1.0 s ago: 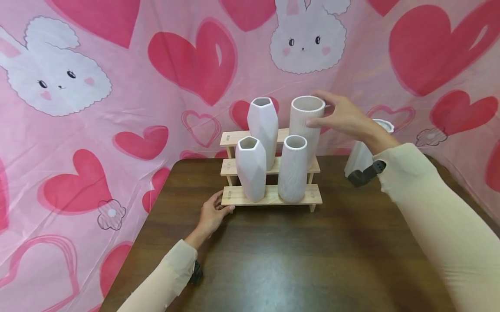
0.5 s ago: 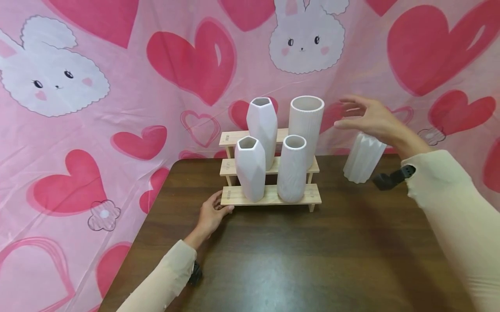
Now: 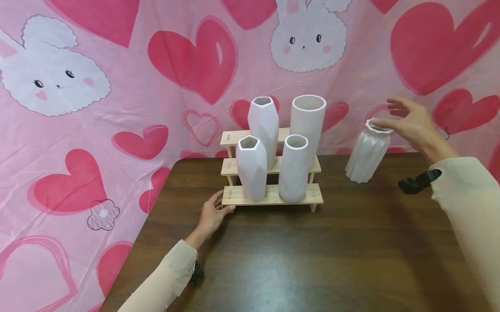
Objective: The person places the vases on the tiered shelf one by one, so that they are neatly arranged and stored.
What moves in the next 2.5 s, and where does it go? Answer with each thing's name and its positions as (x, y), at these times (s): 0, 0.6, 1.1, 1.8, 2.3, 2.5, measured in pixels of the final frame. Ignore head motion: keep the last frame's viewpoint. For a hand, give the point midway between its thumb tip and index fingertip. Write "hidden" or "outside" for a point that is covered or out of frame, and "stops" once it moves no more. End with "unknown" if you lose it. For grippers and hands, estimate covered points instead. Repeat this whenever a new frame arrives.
white ribbed vase: (368, 152) (368, 152) (368, 152) (371, 146) (369, 123) (369, 112)
right hand: (383, 107) (377, 127) (377, 127) (383, 118) (386, 90) (388, 80)

